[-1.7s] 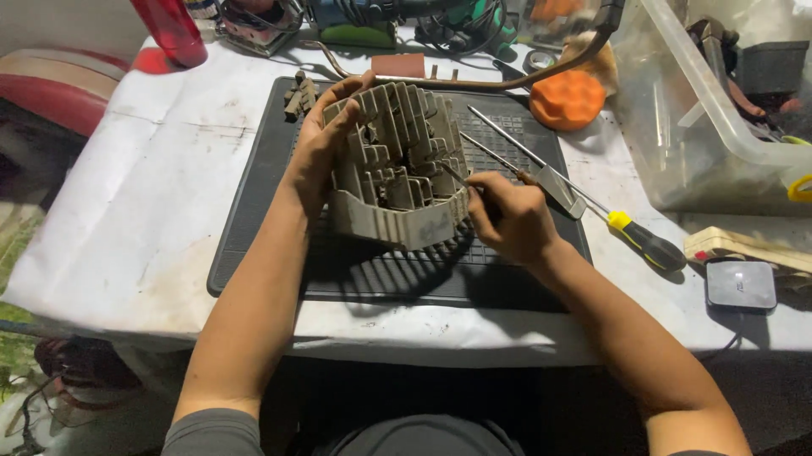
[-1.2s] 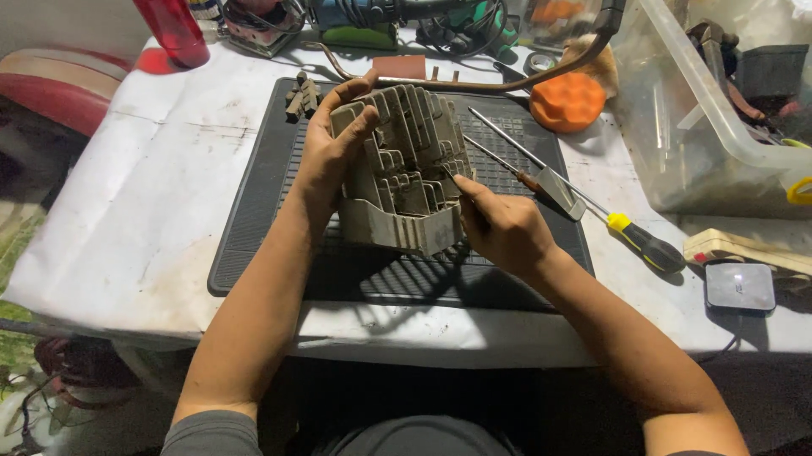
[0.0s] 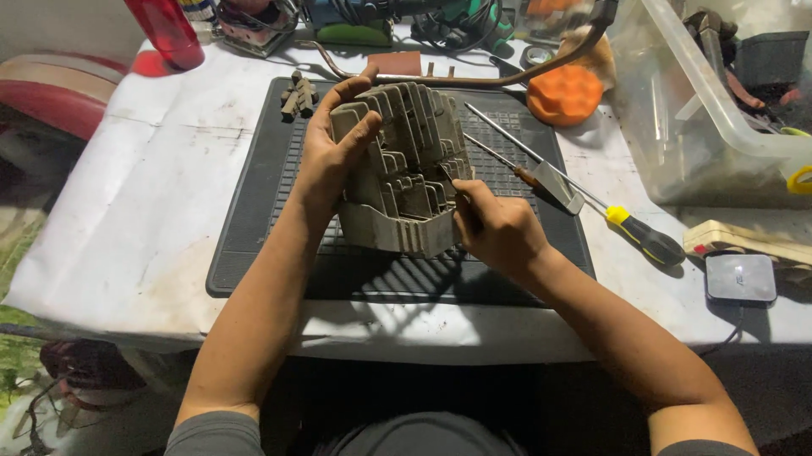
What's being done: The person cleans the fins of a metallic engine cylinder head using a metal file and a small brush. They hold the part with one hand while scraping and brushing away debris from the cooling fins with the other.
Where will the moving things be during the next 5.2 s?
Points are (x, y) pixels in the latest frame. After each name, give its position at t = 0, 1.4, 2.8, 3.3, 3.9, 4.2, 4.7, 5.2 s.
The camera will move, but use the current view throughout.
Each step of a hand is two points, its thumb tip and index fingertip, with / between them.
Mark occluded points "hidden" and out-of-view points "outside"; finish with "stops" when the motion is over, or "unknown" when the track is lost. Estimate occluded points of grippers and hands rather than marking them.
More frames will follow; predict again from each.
right hand: (463, 206)/(458, 188) (455, 184)/(459, 188) (479, 186)/(454, 181) (476, 180)/(470, 180) (476, 182)/(465, 181) (478, 186)/(467, 192) (491, 181)/(471, 182) (490, 175)/(467, 177)

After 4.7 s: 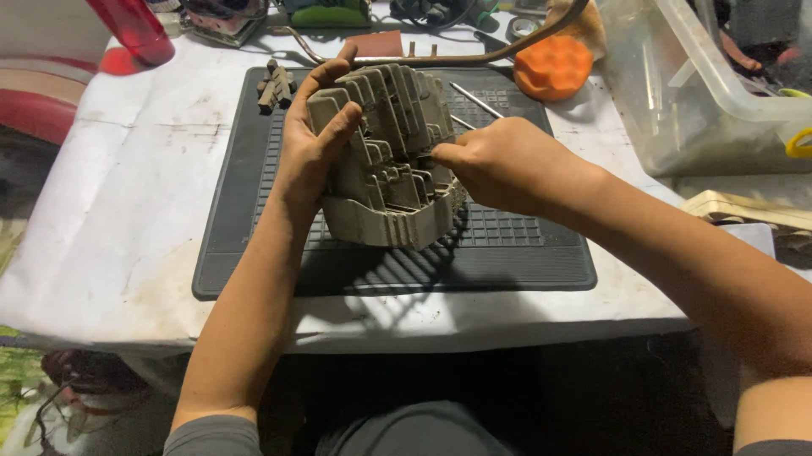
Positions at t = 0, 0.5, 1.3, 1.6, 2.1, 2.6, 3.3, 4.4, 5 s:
small flat metal scraping blade: (425, 155) (422, 154) (427, 153) (428, 150) (429, 162) (436, 157) (438, 173) (440, 156) (430, 166)
left hand: (354, 108)/(348, 69) (355, 110)/(346, 70) (357, 109)/(350, 70) (356, 108)/(350, 68) (356, 109)/(349, 69) (352, 107)/(345, 68) (365, 122)/(352, 76) (356, 108)/(344, 70) (338, 100)/(331, 71)
right hand: (478, 163)/(457, 166) (476, 157)/(452, 161) (479, 160)/(460, 165) (485, 153)/(467, 160) (470, 173)/(457, 176) (472, 169)/(453, 160) (458, 203)/(451, 179) (465, 173)/(446, 151) (444, 176)/(441, 167)

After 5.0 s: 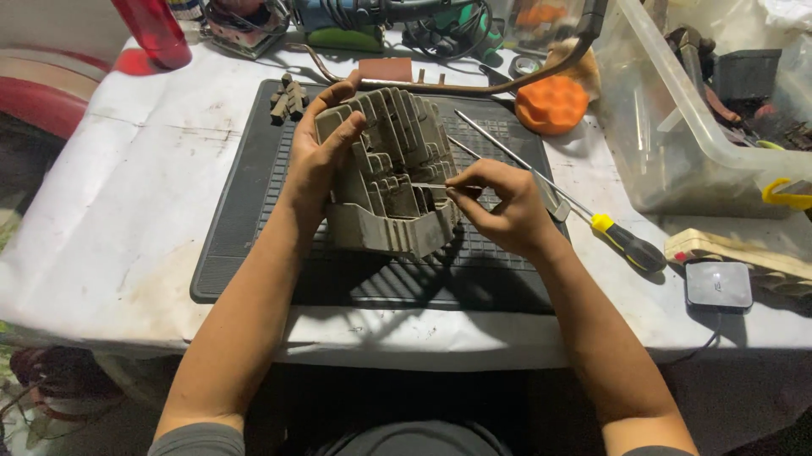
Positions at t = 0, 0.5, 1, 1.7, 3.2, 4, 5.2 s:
small flat metal scraping blade: (438, 186) (442, 186) (453, 204) (426, 186) (452, 180) (438, 183) (436, 171)
left hand: (358, 118)/(352, 91) (362, 118)/(356, 90) (365, 123)/(359, 91) (370, 127)/(362, 93) (375, 127)/(364, 94) (367, 125)/(357, 93) (375, 124)/(358, 91)
right hand: (451, 197)/(449, 188) (453, 191)/(453, 185) (455, 195)/(452, 203) (438, 196)/(439, 210) (456, 171)/(468, 186) (442, 178)/(444, 198) (442, 162)/(444, 187)

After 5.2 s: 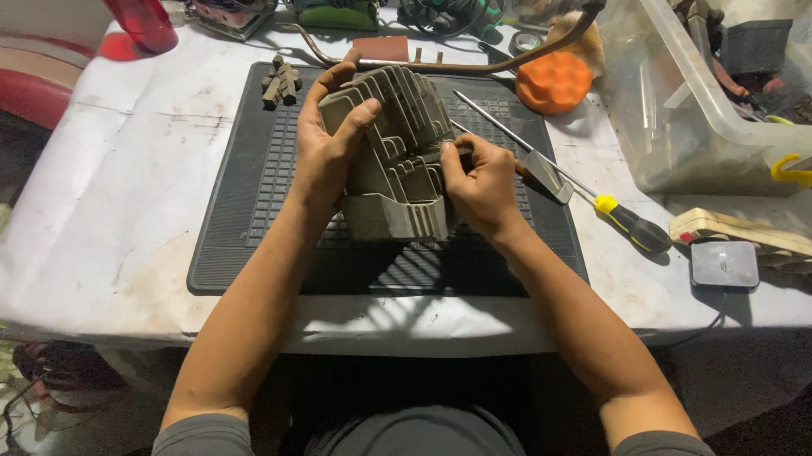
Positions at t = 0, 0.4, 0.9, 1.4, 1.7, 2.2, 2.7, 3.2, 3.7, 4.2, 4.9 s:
small flat metal scraping blade: (436, 155) (432, 147) (427, 141) (428, 138) (431, 141) (438, 150) (438, 152) (425, 155) stops
left hand: (373, 105)/(354, 70) (366, 102)/(349, 69) (354, 100)/(339, 67) (363, 104)/(347, 70) (361, 103)/(347, 68) (360, 102)/(345, 66) (356, 100)/(342, 65) (359, 102)/(344, 62) (360, 103)/(348, 61) stops
right hand: (443, 144)/(446, 170) (440, 135)/(444, 160) (437, 133)/(442, 156) (439, 123)/(444, 152) (442, 130)/(447, 158) (451, 134)/(455, 160) (449, 140)/(453, 167) (446, 138)/(451, 167) (444, 139)/(444, 167) (438, 138)/(438, 162) (437, 143)/(441, 166)

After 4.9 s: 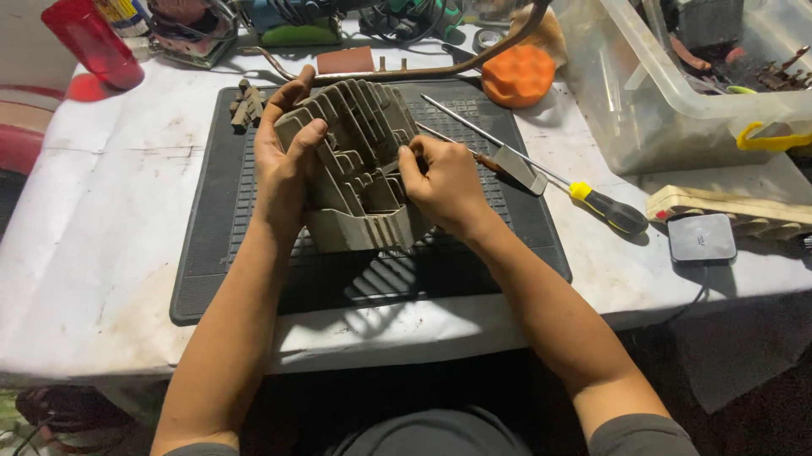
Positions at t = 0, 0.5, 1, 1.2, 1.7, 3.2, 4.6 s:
small flat metal scraping blade: (392, 165) (388, 143) (393, 164) (390, 142) hidden (410, 102) (369, 107)
left hand: (319, 125)/(305, 86) (320, 126)/(307, 80) (320, 125)/(306, 82) (326, 130)/(311, 86) (302, 122)/(297, 89) (306, 117)/(300, 85) (329, 133)/(310, 85)
right hand: (401, 151)/(409, 172) (397, 130)/(409, 153) (402, 146)/(415, 170) (398, 128)/(407, 148) (456, 51)/(446, 64) (431, 115)/(427, 115) (391, 124)/(376, 114)

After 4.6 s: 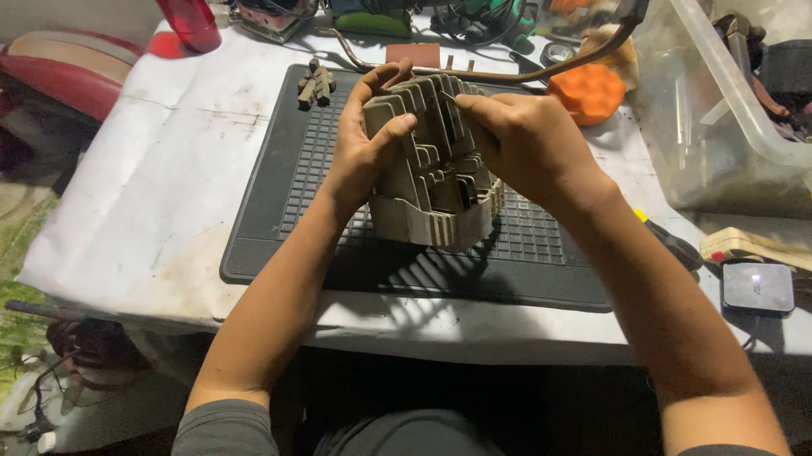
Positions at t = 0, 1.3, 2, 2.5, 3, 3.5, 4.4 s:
small flat metal scraping blade: (450, 100) (455, 128) (460, 129) (453, 117) (446, 104) (442, 114) (449, 117)
left hand: (409, 119)/(396, 69) (426, 122)/(411, 67) (430, 123)/(417, 65) (395, 109)/(392, 65) (393, 109)/(389, 66) (402, 112)/(393, 66) (409, 117)/(399, 66)
right hand: (468, 119)/(456, 108) (472, 154)/(481, 153) (495, 155)/(486, 155) (493, 116)/(488, 97) (463, 130)/(453, 110) (450, 133)/(454, 137) (461, 138)/(467, 154)

